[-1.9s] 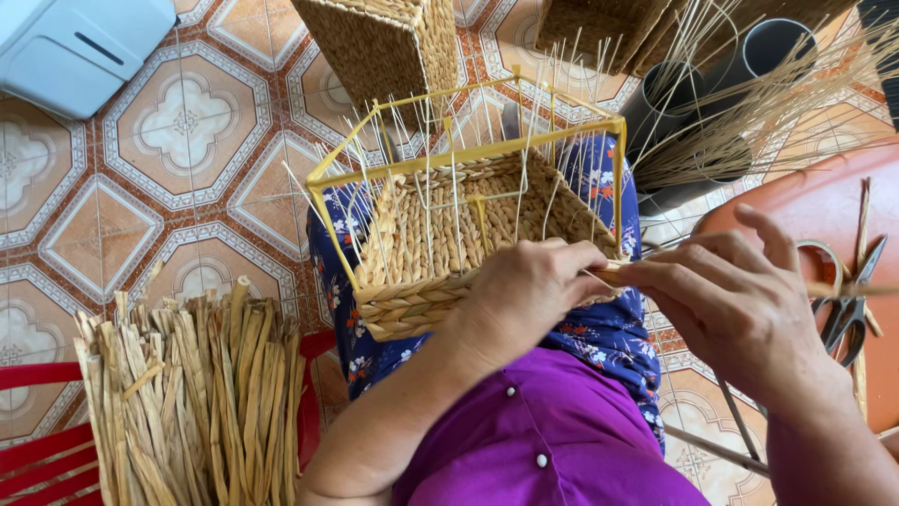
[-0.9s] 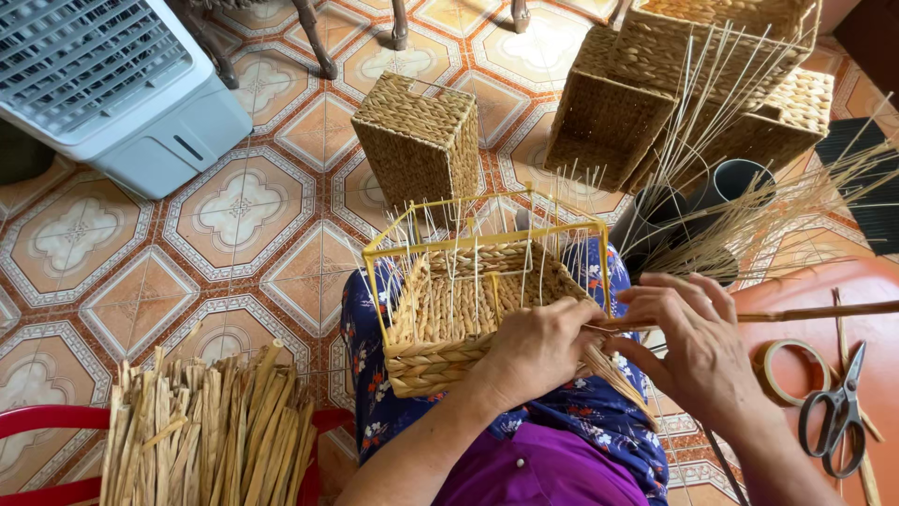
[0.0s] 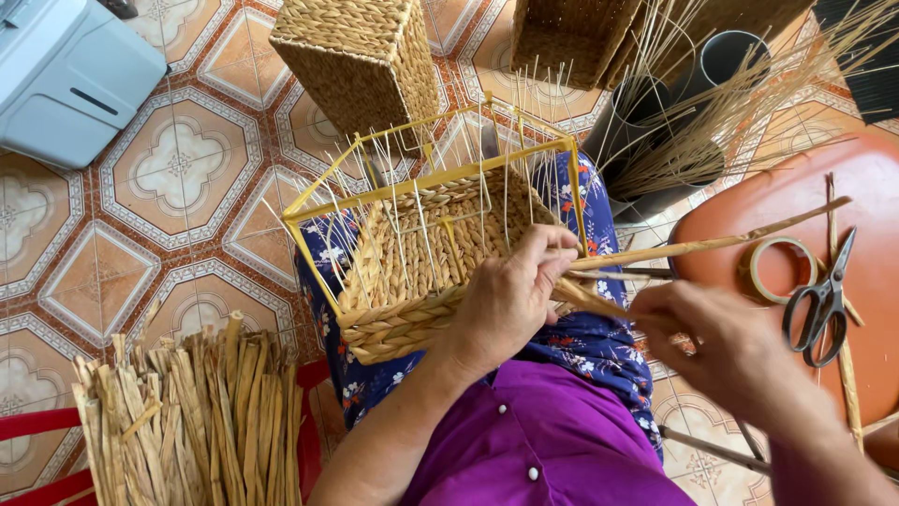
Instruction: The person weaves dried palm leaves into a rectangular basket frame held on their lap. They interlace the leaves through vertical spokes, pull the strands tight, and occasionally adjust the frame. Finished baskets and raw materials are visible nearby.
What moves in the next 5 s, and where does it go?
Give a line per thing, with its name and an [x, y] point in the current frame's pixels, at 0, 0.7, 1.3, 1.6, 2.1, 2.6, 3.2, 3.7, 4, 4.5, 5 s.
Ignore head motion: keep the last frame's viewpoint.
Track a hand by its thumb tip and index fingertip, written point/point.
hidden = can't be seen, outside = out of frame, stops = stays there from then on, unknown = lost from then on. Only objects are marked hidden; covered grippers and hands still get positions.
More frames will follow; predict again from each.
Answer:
long pale dried leaf strand: [709, 242] [593, 172] [593, 135] [592, 140] [627, 130] [604, 171] [661, 229] [719, 366] [569, 395] [561, 394] [562, 387]
short brown dried leaf strand: [604, 302] [744, 356] [742, 362] [746, 354] [615, 298] [630, 295] [630, 295] [703, 323] [617, 290] [616, 210] [616, 117]
left hand: [570, 260]/[566, 243] [590, 293]/[569, 290] [593, 303]/[573, 294] [588, 285]/[570, 274] [569, 249]/[561, 247] [568, 259]/[571, 251] [539, 238]/[531, 213] [629, 287]/[602, 249] [580, 271]/[578, 255] [574, 268]/[574, 261] [556, 239]/[563, 214]
right hand: [637, 332]/[634, 304] [594, 243]/[592, 227] [562, 231]/[550, 193] [565, 209]/[573, 173] [610, 222]/[589, 205] [629, 189]/[620, 183] [712, 197]/[706, 201] unknown

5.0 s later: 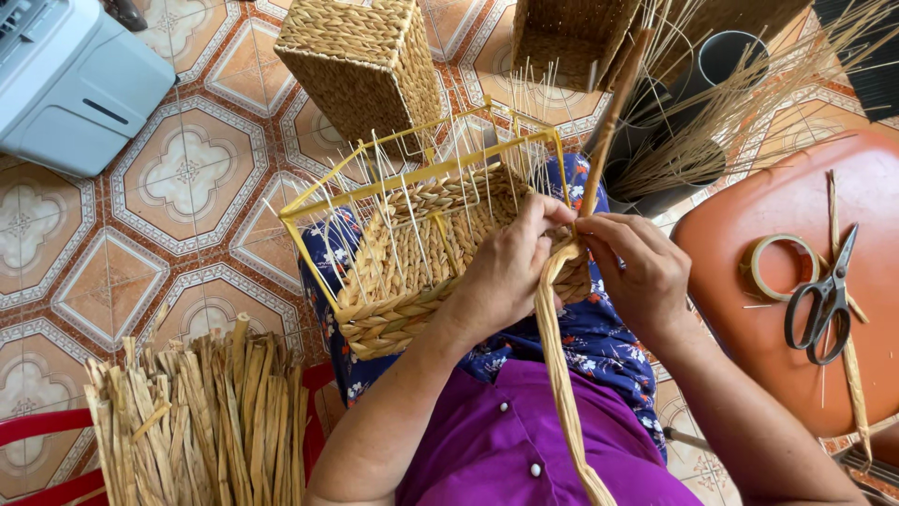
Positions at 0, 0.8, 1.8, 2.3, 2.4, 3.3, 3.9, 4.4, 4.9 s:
partly woven basket with yellow wire frame: [430, 242] [432, 243] [442, 250] [441, 245] [440, 242] [443, 242] stops
long pale dried leaf strand: [562, 387] [568, 378] [503, 361] [466, 374] [401, 358] [348, 326] [386, 364] [371, 370] [512, 292]
short brown dried leaf strand: [611, 119] [561, 153] [537, 346] [545, 362] [543, 349] [519, 256] [518, 268] [519, 279] hidden
left hand: [555, 240]/[561, 215] [566, 242]/[551, 202] [548, 265]/[545, 236] [549, 303]/[540, 280] [516, 291]/[503, 261] [495, 244]/[521, 245] [548, 308]/[544, 300] [500, 328]/[480, 287] [496, 328]/[488, 290]
right hand: [586, 234]/[587, 220] [591, 259]/[590, 223] [568, 248]/[562, 236] [567, 249]/[557, 236] [567, 257]/[554, 240] [545, 270]/[543, 253] [552, 266]/[542, 250] [547, 258]/[556, 247] [530, 293]/[522, 268]

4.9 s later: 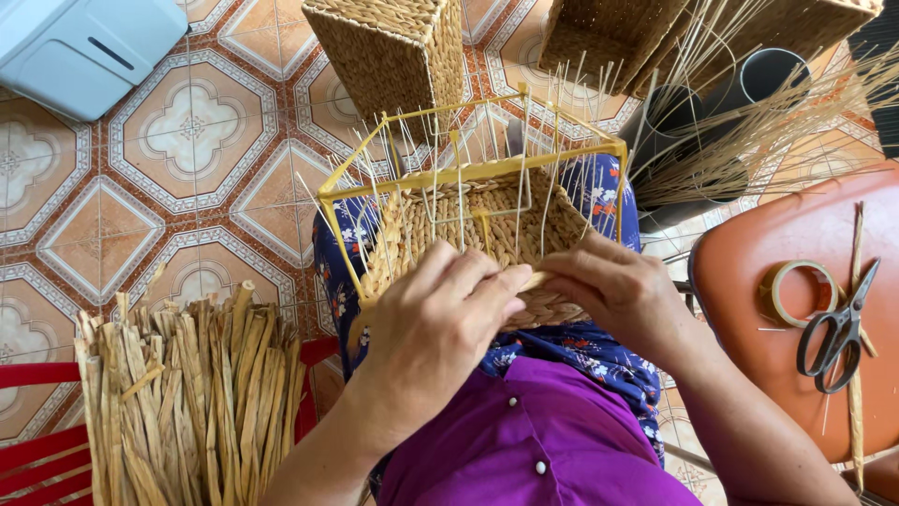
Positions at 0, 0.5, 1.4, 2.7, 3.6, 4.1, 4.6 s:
long pale dried leaf strand: [531, 280] [460, 204] [387, 317] [381, 347] [481, 309] stops
tapered tan dried leaf strand: hidden hidden hidden hidden [221, 347] [167, 313] [328, 352]
left hand: [522, 313]/[519, 273] [556, 249]/[551, 242] [517, 318]/[512, 272] [483, 289]/[463, 288] [244, 361]/[231, 362] [183, 335]/[174, 329] [483, 352]/[487, 315]
right hand: [553, 282]/[548, 256] [575, 252]/[576, 248] [570, 243]/[573, 225] [540, 254]/[544, 250] [571, 281]/[574, 252] [588, 294]/[594, 270] [528, 351]/[534, 337]

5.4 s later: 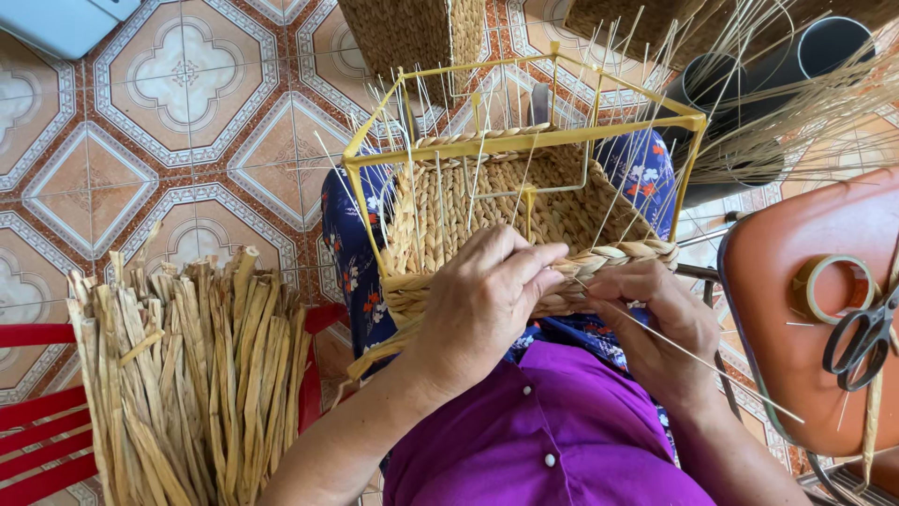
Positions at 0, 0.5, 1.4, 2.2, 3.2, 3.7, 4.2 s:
long pale dried leaf strand: [382, 350] [369, 368] hidden [485, 366] stops
tapered tan dried leaf strand: hidden hidden [365, 162] [597, 88] [487, 245] [452, 249] [348, 307]
left hand: [558, 282]/[556, 254] [543, 295]/[545, 252] [517, 289]/[509, 267] [513, 241]/[510, 238] [450, 261]/[457, 264] [419, 275]/[431, 273] [323, 312]/[341, 311]
right hand: [591, 302]/[604, 289] [576, 242]/[579, 239] [545, 253]/[550, 236] [535, 277]/[526, 249] [599, 266]/[596, 240] [612, 254]/[603, 244] [618, 250]/[608, 244]

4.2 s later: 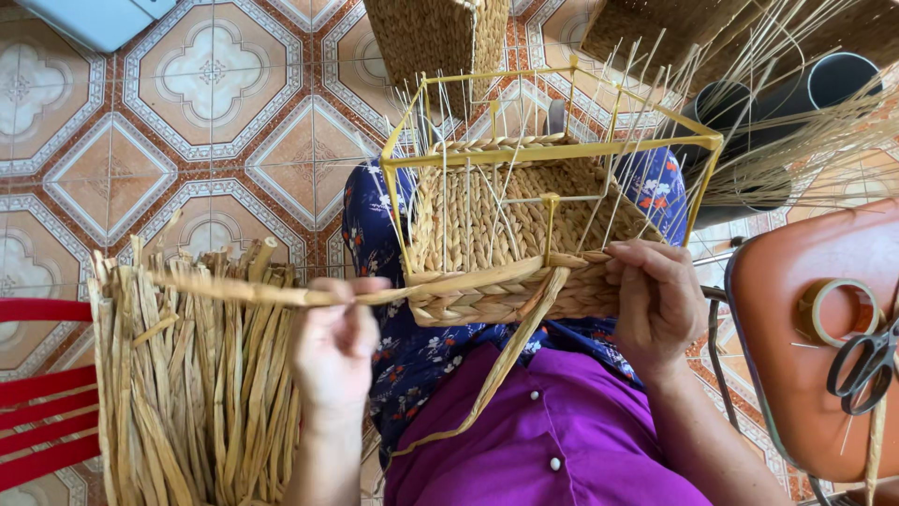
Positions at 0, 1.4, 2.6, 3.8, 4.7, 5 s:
long pale dried leaf strand: [506, 363] [348, 340] [468, 299] [474, 304] [423, 179] [381, 288]
tapered tan dried leaf strand: [365, 295] [421, 332] [274, 337] [338, 306] [262, 307] [284, 394]
left hand: [342, 299]/[358, 299] [532, 262]/[529, 237] [458, 294]/[450, 265] [459, 327]/[442, 303] [457, 239]/[458, 241] [418, 307]/[387, 264]
right hand: [631, 255]/[623, 248] [552, 260]/[546, 240] [502, 284]/[501, 260] [520, 258]/[521, 243] [498, 258]/[497, 245] [471, 276]/[467, 265]

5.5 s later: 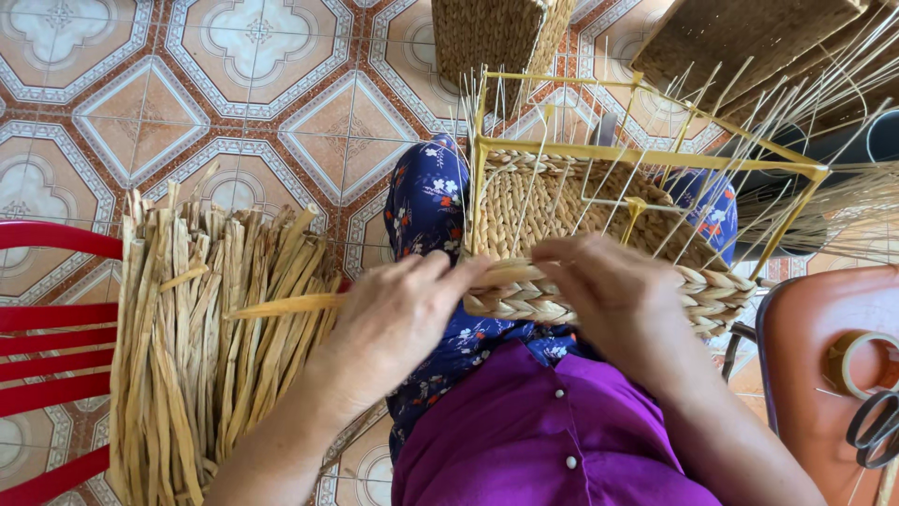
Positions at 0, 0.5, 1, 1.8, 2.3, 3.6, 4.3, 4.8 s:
partly woven basket with yellow wire frame: [618, 218] [616, 222] [615, 219] [616, 216] [619, 223] [620, 220] [641, 216] [593, 197]
long pale dried leaf strand: [508, 270] [549, 211] [447, 314] [370, 244] [439, 358] [446, 267] [434, 246] [689, 356]
tapered tan dried leaf strand: [309, 302] [391, 280] [460, 261] [404, 198] [435, 170] [459, 250] [428, 228] [771, 239]
left hand: [461, 285]/[481, 252] [508, 248]/[522, 222] [430, 261]/[427, 245] [477, 350]/[451, 307] [469, 221]/[496, 196] [464, 277]/[448, 252] [419, 197]/[440, 188] [374, 161]/[380, 146]
right hand: [541, 265]/[543, 246] [541, 253]/[543, 245] [506, 253]/[505, 242] [491, 249]/[495, 231] [486, 240]/[490, 230] [495, 250]/[490, 232] [509, 231]/[518, 226] [801, 254]/[814, 258]

